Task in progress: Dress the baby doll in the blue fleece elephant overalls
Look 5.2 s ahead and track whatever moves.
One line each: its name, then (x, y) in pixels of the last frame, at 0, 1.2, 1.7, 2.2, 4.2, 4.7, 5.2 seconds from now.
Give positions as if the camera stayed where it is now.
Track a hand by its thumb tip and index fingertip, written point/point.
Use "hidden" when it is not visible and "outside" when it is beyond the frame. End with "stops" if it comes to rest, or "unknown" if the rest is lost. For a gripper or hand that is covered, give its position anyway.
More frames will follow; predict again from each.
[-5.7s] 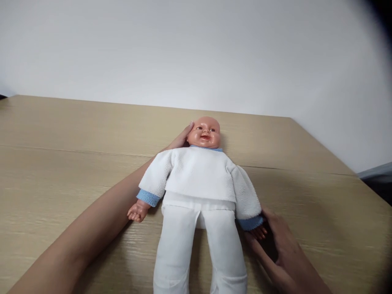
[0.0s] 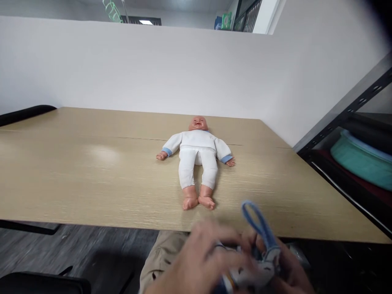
blue fleece elephant overalls: (254, 265) (208, 144) (211, 138) (208, 141) (214, 137) (220, 143) (207, 185)
left hand: outside/(260, 272) (222, 98)/(217, 100) (204, 127)/(204, 126) (207, 130)/(205, 126) (198, 134)/(192, 137) (206, 153)/(205, 135) (189, 182)/(183, 168)
right hand: (258, 269)/(248, 260) (230, 146)/(222, 135) (224, 138)/(212, 124) (211, 146)/(199, 136) (232, 148)/(207, 145) (216, 148)/(214, 140) (203, 182)/(202, 175)

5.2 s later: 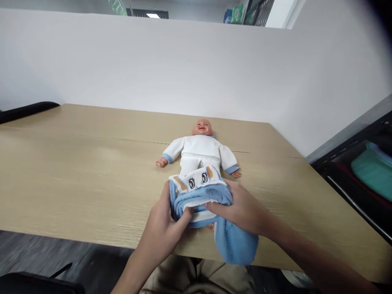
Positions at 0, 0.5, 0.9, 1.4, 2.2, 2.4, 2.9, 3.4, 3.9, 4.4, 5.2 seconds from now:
blue fleece elephant overalls: (209, 206) (206, 200) (201, 191) (191, 206) (195, 211) (195, 209) (197, 192) (204, 190) (208, 190) (213, 193) (221, 191)
left hand: (189, 202)/(183, 183) (189, 196)/(184, 184) (187, 186)/(186, 178) (179, 205)/(180, 189) (182, 208)/(185, 212) (180, 205)/(184, 198) (174, 187)/(177, 186) (179, 184)/(180, 170) (185, 165)/(185, 169) (216, 173)/(204, 169) (220, 183)/(222, 187)
right hand: (205, 203)/(204, 193) (205, 196)/(205, 191) (202, 185)/(202, 185) (194, 206)/(198, 205) (199, 212)/(190, 201) (202, 212)/(192, 198) (196, 199)/(195, 194) (208, 186)/(208, 168) (223, 185)/(214, 172) (224, 182)/(226, 175) (233, 190)/(219, 189)

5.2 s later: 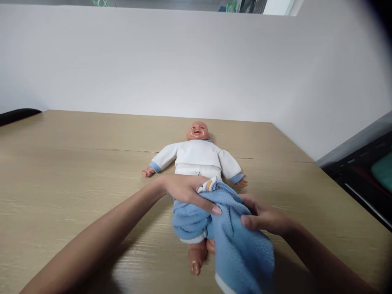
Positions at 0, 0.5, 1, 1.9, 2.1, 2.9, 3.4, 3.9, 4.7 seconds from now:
blue fleece elephant overalls: (225, 225) (221, 227) (217, 218) (215, 209) (215, 209) (226, 232) (222, 247) (222, 248) (217, 231)
left hand: (223, 217)/(226, 219) (225, 238)/(229, 232) (221, 213)/(223, 210) (188, 240)/(208, 222) (200, 235)/(204, 216) (222, 233)/(226, 218) (212, 239)/(217, 217) (215, 247)/(220, 218) (209, 239)/(214, 214)
right hand: (241, 225)/(222, 216) (238, 201)/(226, 202) (246, 224)/(221, 207) (241, 202)/(222, 209) unknown

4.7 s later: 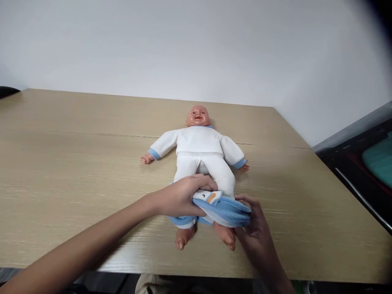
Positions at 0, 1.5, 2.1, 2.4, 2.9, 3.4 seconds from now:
blue fleece elephant overalls: (217, 210) (199, 185) (202, 184) (198, 182) (200, 177) (200, 179)
left hand: (211, 217)/(215, 196) (183, 159)/(183, 162) (180, 163)/(184, 163) (178, 160)/(178, 159) (182, 149)/(181, 155) (174, 163)/(176, 161)
right hand: (228, 218)/(235, 199) (219, 167)/(218, 168) (225, 163)/(216, 163) (222, 168)/(224, 174) (217, 152)/(214, 154) (227, 176)/(223, 161)

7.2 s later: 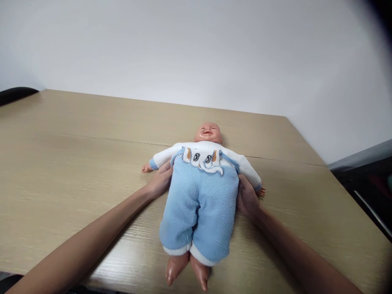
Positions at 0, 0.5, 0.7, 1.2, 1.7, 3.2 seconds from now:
baby doll in white top: (204, 166) (204, 166) (204, 166) (207, 171) (207, 173) (210, 174)
blue fleece elephant overalls: (200, 198) (202, 196) (201, 197) (206, 201) (206, 203) (205, 204)
left hand: (183, 166)/(186, 161) (184, 163)/(192, 173) (183, 160)/(194, 169) (178, 161)/(183, 161) (181, 164)/(182, 167) (179, 162)/(179, 162)

